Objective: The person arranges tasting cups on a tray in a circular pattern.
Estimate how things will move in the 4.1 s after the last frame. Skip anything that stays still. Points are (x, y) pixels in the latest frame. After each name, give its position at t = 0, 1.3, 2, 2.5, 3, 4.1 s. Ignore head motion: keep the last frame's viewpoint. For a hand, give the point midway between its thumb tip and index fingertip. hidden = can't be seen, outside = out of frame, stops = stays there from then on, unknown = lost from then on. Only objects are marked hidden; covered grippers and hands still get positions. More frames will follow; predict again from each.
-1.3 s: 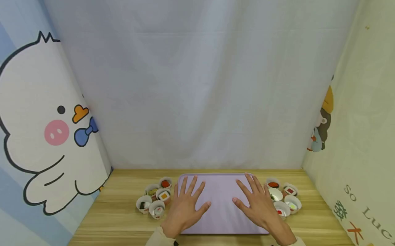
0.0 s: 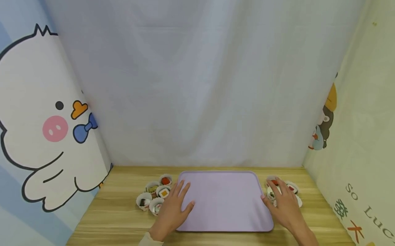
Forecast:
left hand: (191, 188) (177, 199) (173, 201) (172, 203) stops
right hand: (258, 185) (277, 187) (285, 190) (288, 194) (287, 196) (284, 196)

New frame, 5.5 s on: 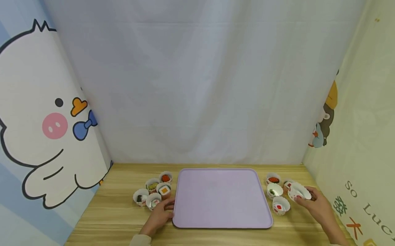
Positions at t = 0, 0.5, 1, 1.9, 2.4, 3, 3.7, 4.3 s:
white tasting cup with pale green food: (299, 193) (287, 183) (271, 177) (246, 169) (235, 167) (225, 168) (220, 172) (218, 172)
right hand: (291, 188) (278, 180) (263, 174) (241, 166) (230, 165) (221, 167) (216, 170) (221, 170)

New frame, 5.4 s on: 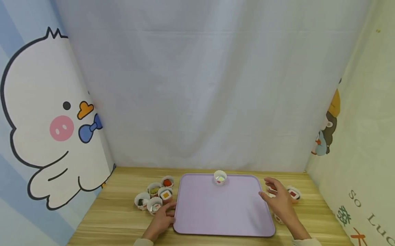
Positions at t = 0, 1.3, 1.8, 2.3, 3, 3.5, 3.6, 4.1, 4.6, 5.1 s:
white tasting cup with small red piece: (278, 217) (278, 217) (283, 212) (281, 213) (284, 216) (285, 213) (285, 211) (279, 198) (267, 187) (255, 183)
right hand: (256, 182) (276, 203) (275, 206) (271, 209) (274, 208) (276, 205) (276, 203) (271, 191) (259, 181) (248, 178)

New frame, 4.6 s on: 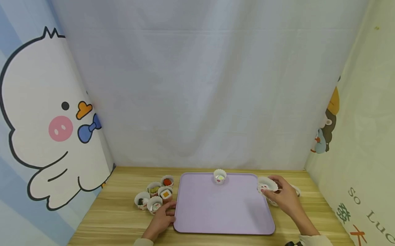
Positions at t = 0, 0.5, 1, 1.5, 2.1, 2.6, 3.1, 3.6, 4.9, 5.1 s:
white tasting cup with small red piece: (267, 186) (254, 181) (248, 178) (238, 178) (234, 180) stops
right hand: (259, 180) (248, 177) (241, 174) (233, 174) (229, 175) (228, 177) (229, 176) (233, 169) (261, 168) (267, 170)

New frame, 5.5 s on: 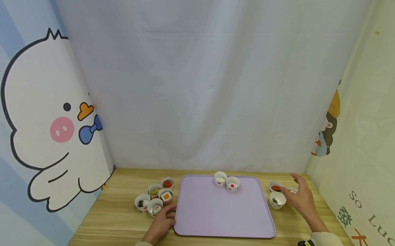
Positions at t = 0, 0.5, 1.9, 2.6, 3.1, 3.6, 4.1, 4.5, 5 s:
tasting cup with red-centered sushi roll: (293, 192) (293, 192) (294, 196) (294, 196) (297, 196) (300, 193) (295, 190) (284, 189) (267, 190)
right hand: (278, 176) (285, 182) (284, 188) (284, 190) (287, 190) (290, 187) (284, 185) (274, 184) (257, 185)

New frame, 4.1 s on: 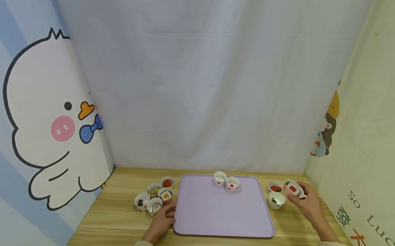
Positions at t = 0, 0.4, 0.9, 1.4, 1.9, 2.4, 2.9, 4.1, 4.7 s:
tasting cup with red-centered sushi roll: (294, 189) (283, 188) (266, 190) (250, 192) (241, 195) (239, 198) (237, 197) stops
right hand: (283, 185) (273, 184) (257, 185) (243, 187) (235, 191) (234, 193) (231, 192) (232, 191) (234, 190)

